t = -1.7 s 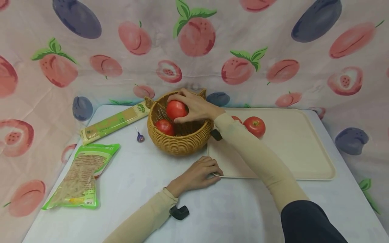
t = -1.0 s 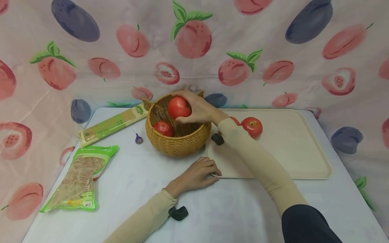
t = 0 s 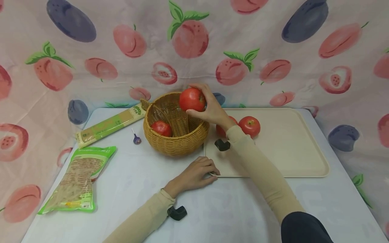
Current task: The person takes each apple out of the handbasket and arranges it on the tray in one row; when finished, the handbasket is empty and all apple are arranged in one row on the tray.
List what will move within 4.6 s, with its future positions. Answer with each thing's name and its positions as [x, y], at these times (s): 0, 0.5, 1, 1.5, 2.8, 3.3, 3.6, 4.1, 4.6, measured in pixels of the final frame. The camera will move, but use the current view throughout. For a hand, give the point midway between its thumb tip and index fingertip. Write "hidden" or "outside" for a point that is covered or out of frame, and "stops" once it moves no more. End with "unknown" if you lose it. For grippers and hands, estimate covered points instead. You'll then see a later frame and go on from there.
red apple: [192, 101] [201, 100] [211, 101] [219, 105] [238, 112] [247, 113] [251, 116] [260, 118] [267, 118]
right hand: [190, 99] [200, 98] [210, 97] [217, 101] [237, 108] [245, 108] [250, 111] [258, 112] [266, 113]

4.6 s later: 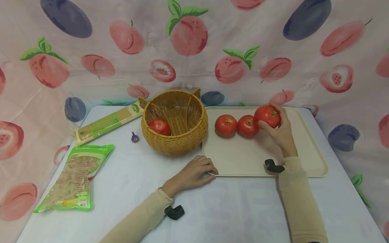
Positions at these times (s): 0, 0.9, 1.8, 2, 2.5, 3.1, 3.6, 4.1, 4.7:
red apple: [267, 117] [272, 122] [270, 125] stops
right hand: [265, 112] [270, 116] [267, 120] [268, 120] [270, 119] [273, 114] [260, 113] [240, 116] [219, 115]

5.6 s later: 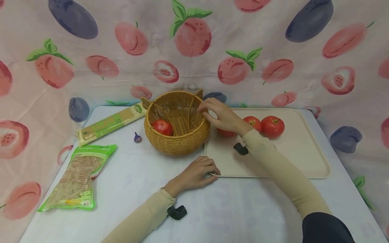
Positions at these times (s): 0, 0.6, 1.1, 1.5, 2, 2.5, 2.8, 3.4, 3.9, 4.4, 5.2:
red apple: [162, 128] [162, 128] [162, 128] [162, 128] [162, 128] [162, 128] [162, 128] [162, 129] [166, 126] [168, 127] [168, 122]
right hand: [201, 113] [192, 113] [189, 115] [184, 116] [181, 118] [170, 123] [166, 125] [163, 130] [165, 133] [169, 134] [165, 128]

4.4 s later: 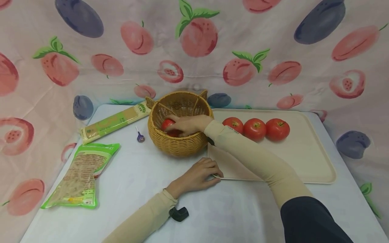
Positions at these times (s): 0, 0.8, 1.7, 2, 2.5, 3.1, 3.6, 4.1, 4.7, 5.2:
red apple: [171, 127] [172, 122] [174, 115] [179, 112] [186, 110] [193, 108] [200, 107] [206, 107] [217, 110] [225, 113]
right hand: [172, 134] [168, 129] [173, 116] [177, 113] [185, 111] [191, 108] [198, 108] [205, 109] [216, 113] [224, 116]

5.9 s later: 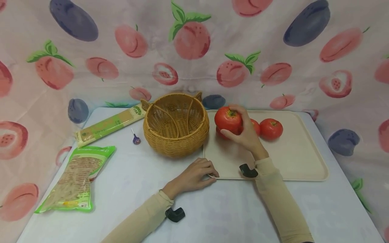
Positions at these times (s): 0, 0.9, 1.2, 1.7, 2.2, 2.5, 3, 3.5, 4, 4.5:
red apple: [229, 119] [242, 121] [249, 120] [257, 119] [266, 117] [270, 117] [279, 117] [285, 118] [291, 119] [295, 121]
right hand: [227, 119] [240, 120] [247, 118] [254, 116] [264, 114] [268, 114] [277, 113] [283, 114] [291, 115] [295, 116]

